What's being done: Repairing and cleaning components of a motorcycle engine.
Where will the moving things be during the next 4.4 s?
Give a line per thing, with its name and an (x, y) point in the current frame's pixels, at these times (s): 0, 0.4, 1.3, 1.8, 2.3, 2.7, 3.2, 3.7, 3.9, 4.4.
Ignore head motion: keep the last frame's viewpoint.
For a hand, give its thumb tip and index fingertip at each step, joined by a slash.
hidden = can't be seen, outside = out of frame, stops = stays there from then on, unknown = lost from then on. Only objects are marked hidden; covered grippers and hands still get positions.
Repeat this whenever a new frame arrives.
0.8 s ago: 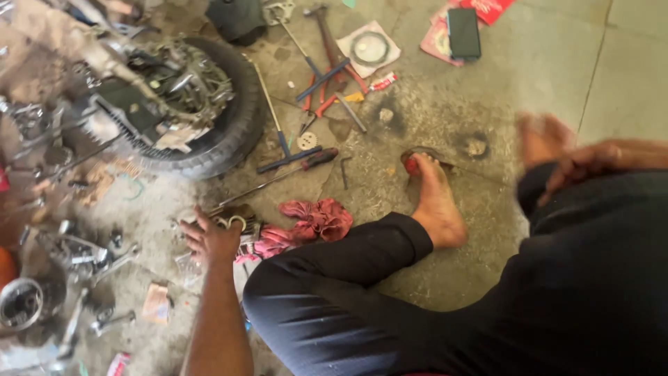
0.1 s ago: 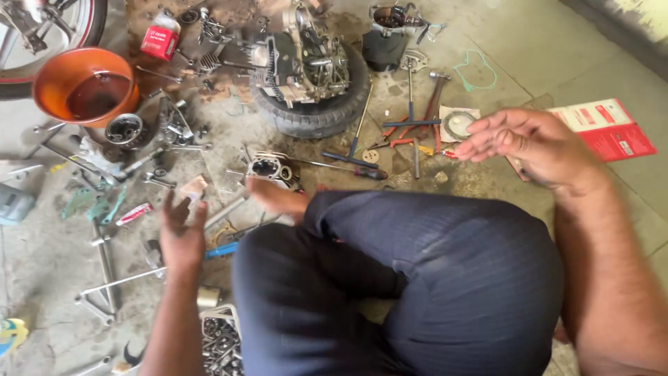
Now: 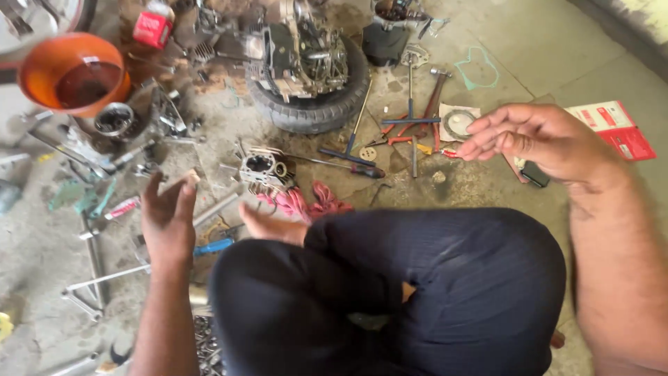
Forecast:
long screwdriver with purple and black handle: (336, 165) (351, 161) (371, 133) (365, 166) (364, 169) (360, 169) (357, 169) (347, 151) (349, 169) (341, 145)
left hand: (195, 191)/(163, 175) (281, 127)/(268, 114) (369, 166)/(364, 131) (371, 169)/(357, 176) (370, 177)/(359, 178) (372, 167)/(360, 178) (363, 168)/(353, 173) (358, 167)/(350, 170) (355, 161)/(343, 170) (356, 156)/(346, 162)
right hand: (495, 137)/(471, 130) (380, 175)/(382, 163) (405, 158)/(403, 143) (408, 187)/(397, 170) (399, 187)/(392, 172) (370, 132)/(369, 117) (367, 117)/(364, 100) (380, 128)/(375, 110) (421, 123)/(418, 107) (383, 137)/(373, 129)

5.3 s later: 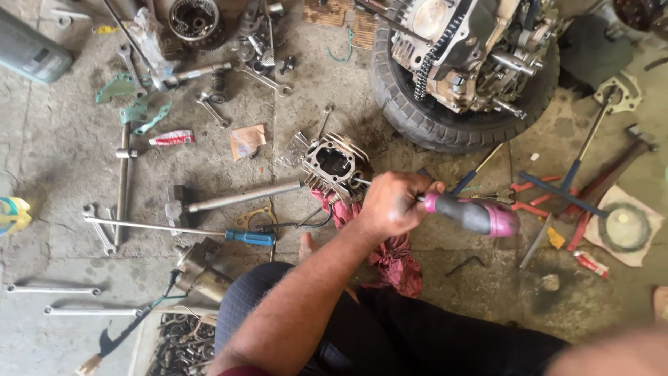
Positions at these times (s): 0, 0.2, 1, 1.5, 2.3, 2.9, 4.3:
long screwdriver with purple and black handle: (428, 202) (425, 197) (440, 212) (456, 227) (445, 223) (463, 220) (426, 219)
finned metal cylinder head: (335, 165) (335, 165) (335, 165) (335, 165) (335, 165) (335, 165) (351, 159)
left hand: (444, 190)/(429, 196) (442, 187)/(429, 193) (444, 206)/(443, 201) (457, 222)/(445, 222) (453, 214)/(439, 215) (423, 219)/(425, 197) (348, 177)/(348, 119)
right hand: (621, 188)/(605, 141) (559, 167)/(547, 122) (516, 217)/(511, 176) (521, 237)/(517, 208) (585, 241)/(577, 201) (509, 251)/(499, 222) (420, 233)/(422, 220)

